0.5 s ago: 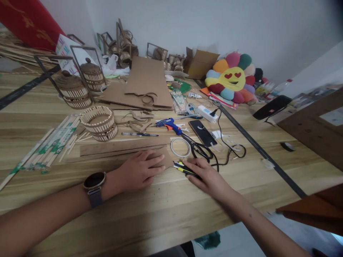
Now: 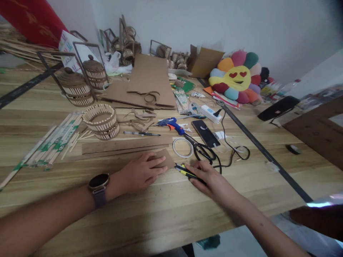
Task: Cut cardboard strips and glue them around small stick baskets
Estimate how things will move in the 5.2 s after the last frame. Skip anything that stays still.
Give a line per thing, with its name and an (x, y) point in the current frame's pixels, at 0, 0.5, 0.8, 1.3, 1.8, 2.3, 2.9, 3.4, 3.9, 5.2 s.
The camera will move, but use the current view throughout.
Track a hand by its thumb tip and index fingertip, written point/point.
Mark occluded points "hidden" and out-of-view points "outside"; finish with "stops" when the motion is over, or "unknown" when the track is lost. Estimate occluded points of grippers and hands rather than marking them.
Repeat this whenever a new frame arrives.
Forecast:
yellow and black utility knife: (188, 173) (188, 176) (187, 177) (185, 182) (179, 180) (180, 181) (177, 184) (176, 180) (175, 176) (168, 186)
wide rectangular cardboard piece: (128, 175) (127, 176) (127, 177) (128, 177) (127, 177) (123, 183) (122, 184) (123, 185) stops
left hand: (156, 175)/(167, 168) (159, 172)/(167, 167) (157, 170)/(167, 167) (152, 169)/(165, 164) (152, 168)/(165, 164) (143, 183)/(155, 169) (144, 180)/(157, 169) (146, 178)/(156, 166) (148, 176)/(156, 164) (147, 175)/(155, 163)
right hand: (192, 178)/(182, 165) (191, 181)/(181, 168) (191, 182)/(181, 169) (190, 186)/(180, 173) (184, 187)/(175, 174) (184, 186)/(175, 172) (183, 190)/(174, 175) (179, 184)/(171, 170) (179, 181)/(171, 169) (175, 192)/(165, 178)

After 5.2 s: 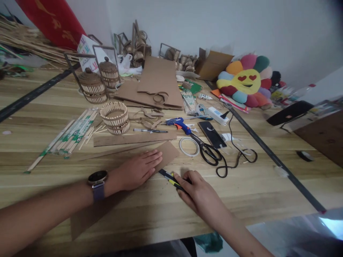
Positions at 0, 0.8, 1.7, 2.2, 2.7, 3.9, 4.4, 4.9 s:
yellow and black utility knife: (174, 182) (171, 182) (164, 188) (159, 193) (161, 190) (163, 169) (159, 175) (155, 178)
wide rectangular cardboard piece: (133, 178) (131, 180) (130, 182) (129, 180) (132, 181) (139, 164) stops
left hand: (155, 170)/(163, 159) (138, 181)/(151, 166) (139, 178)/(151, 166) (139, 177)/(151, 166) (130, 190)/(152, 172) (140, 165)/(152, 156) stops
right hand: (181, 189)/(172, 174) (176, 187)/(168, 172) (170, 196)/(161, 180) (168, 200)/(157, 184) (168, 199)/(157, 182) (168, 175)/(160, 163) (165, 182)/(156, 168) (163, 187)/(153, 171)

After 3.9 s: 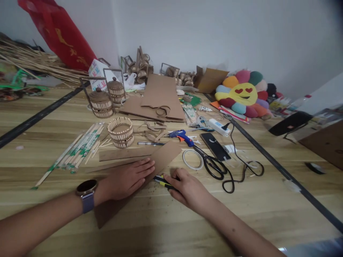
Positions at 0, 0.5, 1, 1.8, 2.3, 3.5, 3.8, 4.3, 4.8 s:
yellow and black utility knife: (167, 184) (163, 191) (159, 194) (153, 201) (148, 206) (129, 225) (125, 229) (120, 232) (120, 235)
left hand: (144, 179)/(156, 170) (145, 179)/(156, 169) (144, 179)/(157, 169) (145, 178)/(157, 170) (146, 178)/(156, 170) (146, 179)/(156, 169) (147, 183)/(156, 169) (148, 191)/(157, 170) (148, 191)/(157, 170)
right hand: (173, 191)/(164, 177) (170, 198)/(160, 183) (168, 204)/(157, 186) (163, 210)/(152, 192) (160, 214)/(149, 196) (144, 228)/(134, 210) (139, 231)/(130, 213) (136, 236)/(126, 216) (137, 235)/(127, 218)

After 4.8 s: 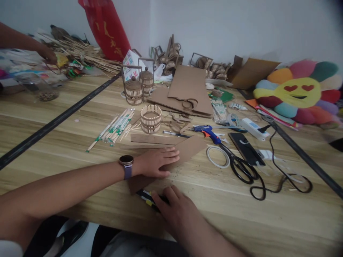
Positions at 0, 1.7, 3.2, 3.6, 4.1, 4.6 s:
yellow and black utility knife: (151, 201) (202, 212) stops
wide rectangular cardboard piece: (168, 163) (195, 189) (163, 181) stops
long cardboard strip: (155, 141) (155, 141) (155, 141) (170, 148) (174, 157) (179, 139)
narrow cardboard strip: (148, 148) (156, 149) (170, 152) (170, 151) (175, 160) (179, 141)
cardboard strip with white printed side: (155, 138) (155, 138) (155, 138) (155, 138) (174, 144) (176, 138)
left hand: (170, 175)/(180, 159) (146, 197)/(166, 181) (154, 157)/(154, 151) (152, 154)/(153, 156) (157, 160)/(161, 162) (160, 146)/(162, 147)
right hand: (157, 208)/(151, 192) (190, 153)/(186, 152) (188, 200)/(181, 170) (188, 198)/(180, 171) (201, 160)/(195, 170) (209, 153)/(205, 149)

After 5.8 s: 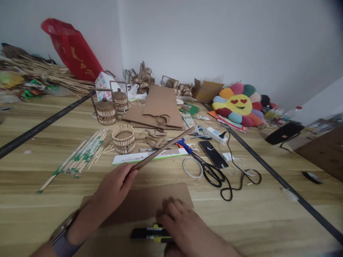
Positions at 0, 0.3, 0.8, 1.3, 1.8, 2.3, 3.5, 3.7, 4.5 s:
yellow and black utility knife: (163, 233) (194, 206) (253, 188) (264, 205) stops
wide rectangular cardboard piece: (142, 203) (142, 203) (142, 203) (139, 203) (145, 191) (157, 150) stops
long cardboard strip: (156, 153) (154, 149) (153, 144) (155, 140) (128, 120) (142, 138) (159, 199) stops
narrow cardboard strip: (158, 155) (155, 152) (156, 151) (159, 163) (153, 147) (166, 152) (162, 161) (164, 171) (160, 181)
left hand: (134, 170)/(138, 170) (133, 169)/(135, 168) (134, 168)/(135, 168) (137, 177)/(136, 176) (125, 169)/(121, 169) (140, 182)/(133, 184) (125, 148)/(124, 135) (127, 149)/(117, 130) (125, 151)/(111, 133)
right hand: outside/(156, 223) (201, 213)/(195, 203) (246, 184)/(250, 185) (147, 224)/(144, 194) (156, 207)/(155, 189) (152, 162)/(151, 166) (159, 171)/(168, 178) (158, 177)/(167, 184) (191, 151)/(190, 149)

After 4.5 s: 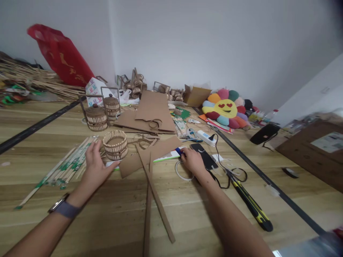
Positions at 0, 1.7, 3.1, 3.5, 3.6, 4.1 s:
wide rectangular cardboard piece: (150, 155) (144, 169) (147, 170) (144, 167) (144, 166) (133, 167)
long cardboard strip: (148, 203) (144, 180) (155, 180) (154, 177) (154, 176) (147, 177)
narrow cardboard strip: (152, 186) (151, 182) (166, 183) (166, 182) (166, 181) (156, 183)
left hand: (116, 157)/(101, 140) (111, 181)/(112, 176) (145, 188)/(144, 164) (141, 175)/(142, 162) (139, 175)/(141, 164) (129, 177)/(133, 168)
right hand: (183, 154)/(181, 152) (176, 185)/(160, 175) unknown

